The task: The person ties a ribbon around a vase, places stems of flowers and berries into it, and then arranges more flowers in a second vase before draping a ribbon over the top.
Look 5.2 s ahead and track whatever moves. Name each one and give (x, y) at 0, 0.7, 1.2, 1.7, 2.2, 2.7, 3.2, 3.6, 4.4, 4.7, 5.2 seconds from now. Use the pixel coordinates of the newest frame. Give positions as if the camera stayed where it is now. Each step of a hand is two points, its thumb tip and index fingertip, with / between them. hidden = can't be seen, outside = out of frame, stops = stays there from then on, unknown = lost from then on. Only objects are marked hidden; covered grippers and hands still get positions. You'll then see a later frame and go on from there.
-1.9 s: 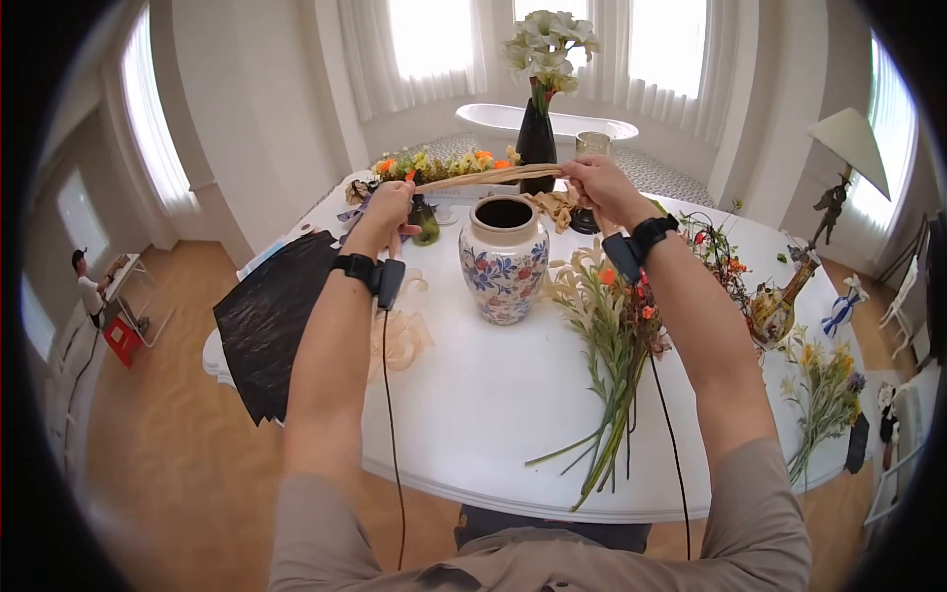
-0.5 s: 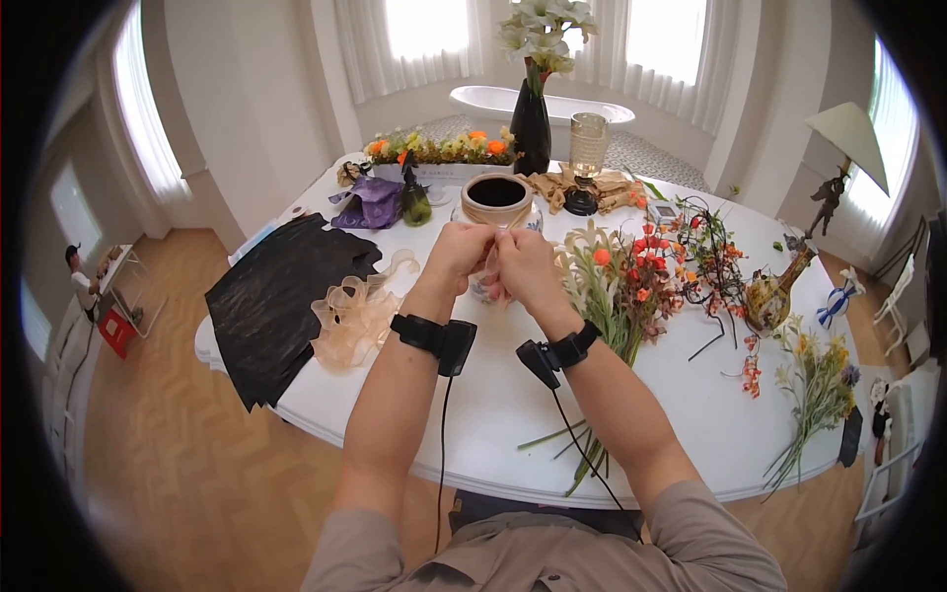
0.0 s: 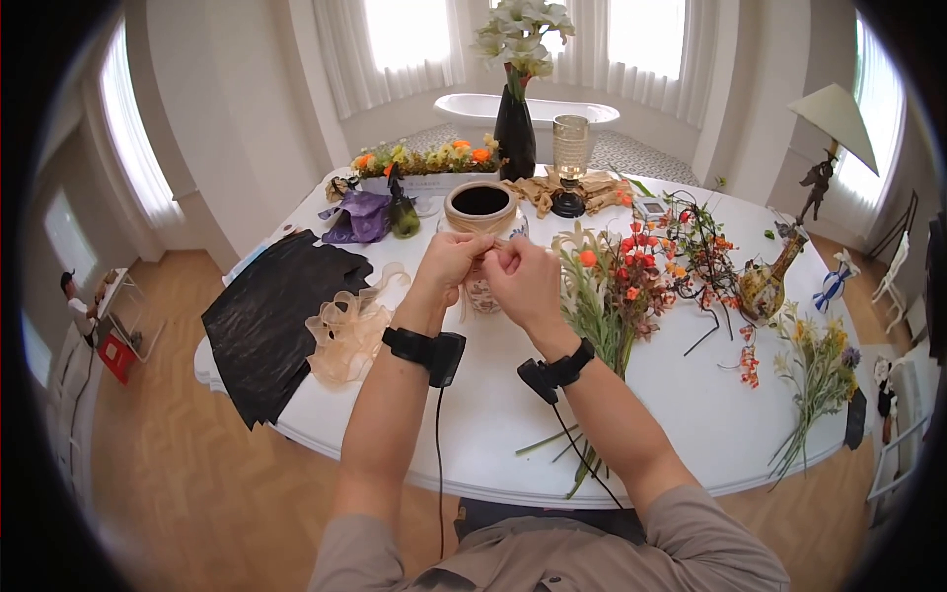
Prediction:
left hand: (489, 236)/(496, 245) (480, 238)/(495, 251) (473, 244)/(472, 245) (485, 235)/(484, 238) (475, 232)/(483, 245) (483, 235)/(478, 238) (480, 237)/(485, 243) (461, 238)/(468, 240) (386, 298)/(390, 291) (436, 311)/(442, 311) (598, 409)/(582, 386)
right hand: (484, 269)/(495, 267) (487, 271)/(503, 239) (500, 246)/(494, 240) (489, 223)/(486, 220) (498, 247)/(483, 226) (493, 247)/(496, 241) (491, 255)/(506, 237) (504, 251)/(510, 248) (564, 255)/(565, 247) (617, 312)/(616, 313) (642, 350)/(647, 365)

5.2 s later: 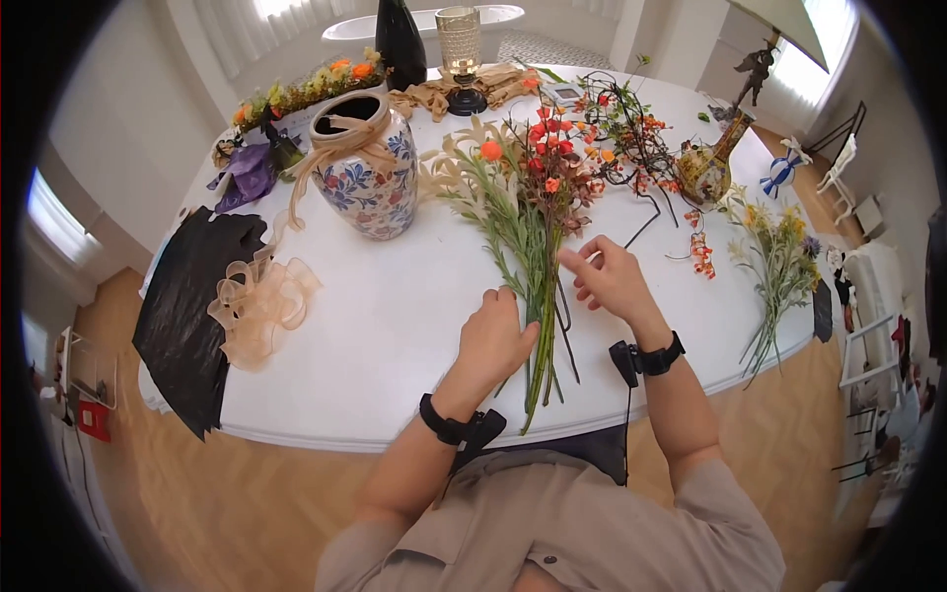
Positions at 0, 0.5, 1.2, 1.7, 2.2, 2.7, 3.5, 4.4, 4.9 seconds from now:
red-orange lantern berry branches: (549, 160) (581, 165) (568, 159) (677, 118) (644, 26) outside (294, 24) (279, 47) (284, 47)
left hand: (533, 326)/(509, 302) (533, 313)/(519, 302) (552, 306)/(525, 293) (605, 289)/(608, 267) (558, 266)/(572, 264) outside (311, 94)/(317, 77) (320, 95)/(324, 92) (319, 93)/(321, 97)
right hand: (572, 251)/(582, 267) (585, 296)/(589, 289) (599, 280)/(593, 289) (629, 253)/(618, 250) (595, 124)/(578, 106) unknown

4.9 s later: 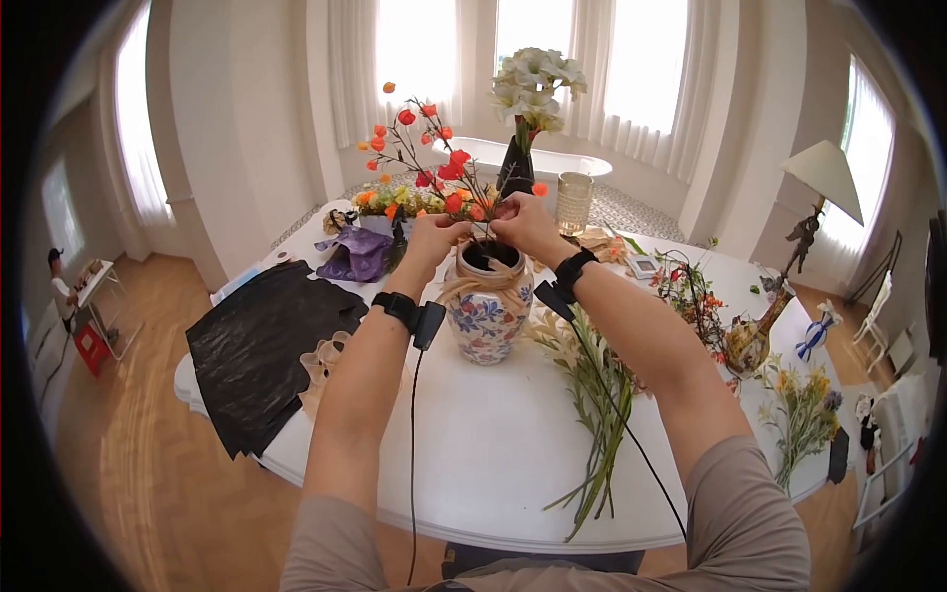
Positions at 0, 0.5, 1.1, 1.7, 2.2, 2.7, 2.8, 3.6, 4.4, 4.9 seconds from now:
red-orange lantern berry branches: (448, 170) (433, 187) (419, 189) stops
bunch of dusty pink orchids: (630, 376) (630, 376) (630, 376) (630, 376) (655, 353) (653, 354) (650, 354) (689, 329) (669, 342) (731, 203)
cream lily sprigs with green leaves: (584, 363) (584, 363) (584, 363) (584, 363) (592, 348) (584, 346) (583, 343) (584, 352) stops
left hand: (470, 226)/(467, 229) (473, 236)/(467, 238) (451, 246)/(448, 246) (594, 439)/(580, 432) (597, 447)/(589, 434) (589, 440)/(580, 422) (597, 437)/(585, 418) (632, 481)/(622, 479) (609, 471)/(603, 456) (609, 462)/(603, 451)
right hand: (492, 227)/(499, 219) (487, 237)/(500, 216) (513, 222)/(520, 214) (629, 398)/(638, 411) (621, 407)/(629, 415) (633, 409)/(646, 412) (628, 413)/(637, 413) (657, 391)/(654, 390) (645, 397)/(644, 403) (715, 255)/(708, 252)

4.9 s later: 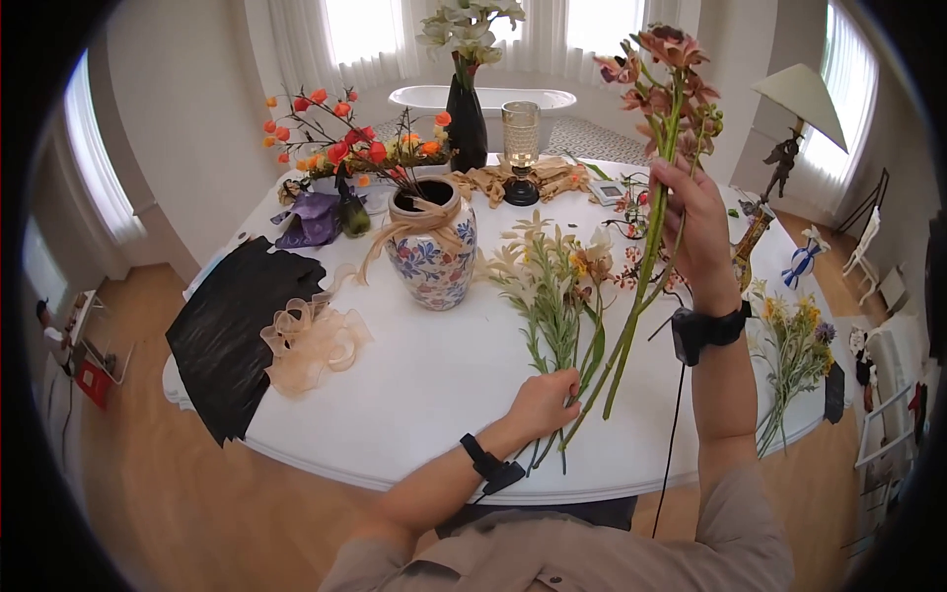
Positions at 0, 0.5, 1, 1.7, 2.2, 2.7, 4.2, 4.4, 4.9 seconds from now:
red-orange lantern berry branches: (349, 144) (349, 144) (349, 144) (349, 144) (349, 144) (349, 144) (349, 144) (342, 152) (380, 122)
bunch of dusty pink orchids: (669, 101) outside outside outside outside outside outside outside outside
left hand: (578, 404)/(570, 391) (579, 399)/(570, 392) (403, 174)/(400, 162) (438, 141)/(435, 141) (440, 168)/(434, 164) (412, 177)/(416, 173) (395, 204)/(378, 210) (399, 204)/(382, 203) (408, 160)/(406, 162)
right hand: (662, 165)/(655, 163) outside/(480, 3) outside outside/(425, 24) (397, 40)/(419, 57) (411, 26)/(430, 41) (416, 33)/(433, 47) (423, 34)/(442, 53) (410, 24)/(430, 40)

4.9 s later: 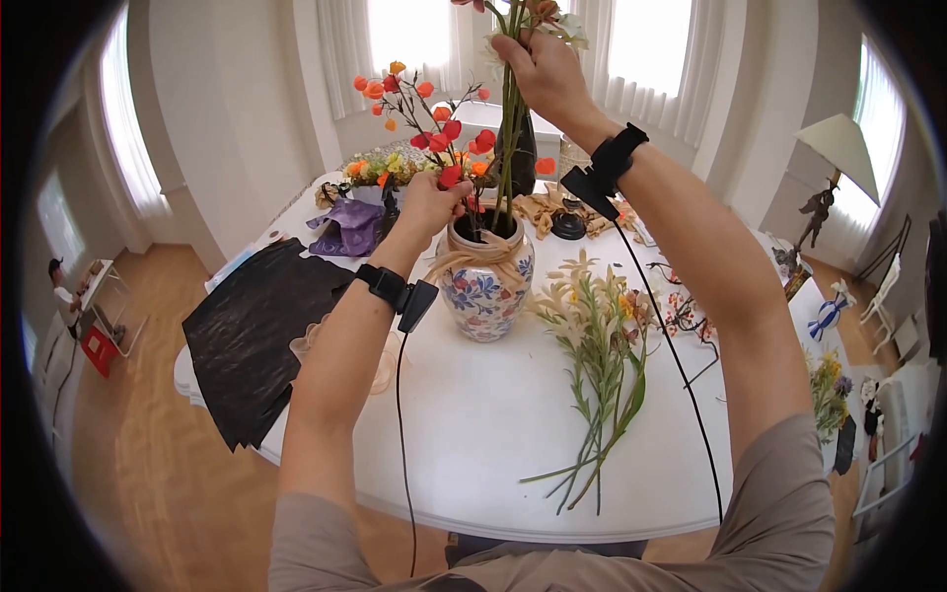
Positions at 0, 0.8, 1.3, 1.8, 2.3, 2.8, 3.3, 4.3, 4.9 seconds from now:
red-orange lantern berry branches: (440, 139) (410, 145) (417, 149) (415, 147) (415, 150) (414, 155) stops
bunch of dusty pink orchids: (516, 18) (487, 77) (484, 91) (483, 91) (477, 98) (476, 98) (481, 108) stops
single dusty pink orchid stem: (635, 311) (635, 311) (635, 311) (635, 311) (635, 311) (635, 311) (635, 311) (688, 339) (684, 328)
white flower stem with long green leaf: (636, 392) (636, 392) (636, 392) (636, 392) (636, 392) (636, 392) (636, 392) (649, 407) (648, 413)
cream lily sprigs with green leaves: (589, 324) (589, 324) (589, 324) (589, 324) (589, 324) (589, 324) (589, 324) (606, 337) (599, 331)
left hand: (471, 186)/(467, 187) (461, 184)/(455, 191) (469, 191)/(465, 192) (469, 196)/(466, 183) (471, 199)/(470, 197) (470, 208)/(462, 200) (390, 242)/(390, 222) (601, 434)/(581, 409) (588, 428)/(579, 404)
right hand: (497, 42)/(513, 62) (476, 150)/(500, 156) (479, 167)/(496, 184) (493, 171)/(493, 185) (495, 186)/(498, 200) (501, 202)/(498, 203) (564, 217)/(560, 212) (658, 368)/(654, 376) (652, 377)/(658, 383)

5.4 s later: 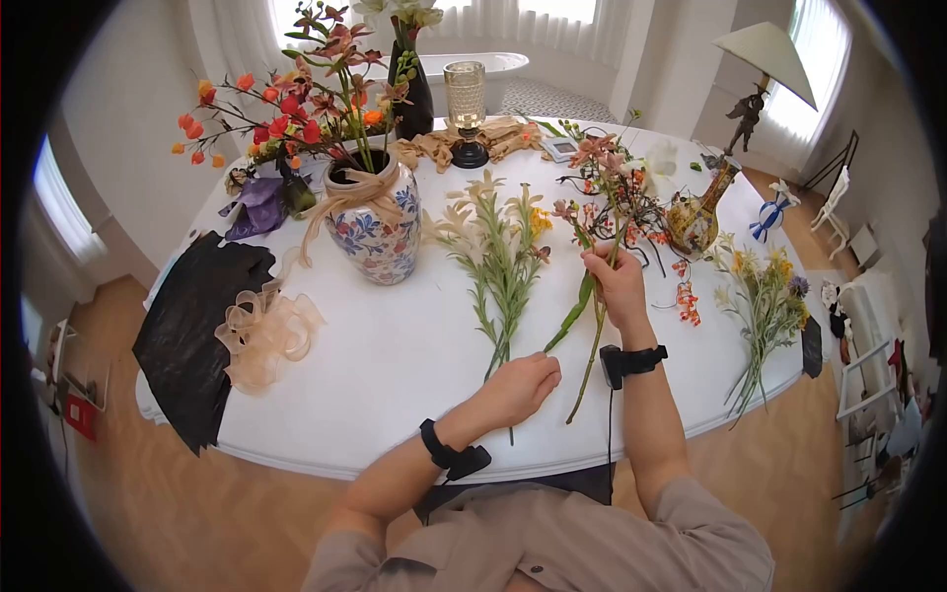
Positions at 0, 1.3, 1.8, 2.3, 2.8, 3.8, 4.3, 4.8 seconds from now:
single dusty pink orchid stem: (607, 178) (718, 109) (776, 111) (770, 102) (723, 140) (594, 230) (668, 138) outside
white flower stem with long green leaf: (583, 296) (594, 280) (583, 285) (570, 271) (548, 292) (544, 301) (580, 269) (460, 38)
left hand: (560, 386)/(551, 378) (539, 355)/(530, 362) (540, 358)/(536, 371) (519, 342)/(522, 351) (474, 330)/(483, 348) (554, 378)/(544, 348) (576, 367)/(573, 337) (486, 167)/(503, 150)
right hand: (588, 255)/(588, 257) (701, 141)/(668, 141) (720, 128)/(709, 141) (720, 132)/(709, 141) (700, 180)/(669, 189) (580, 264)/(567, 275) (648, 272)/(572, 221) outside

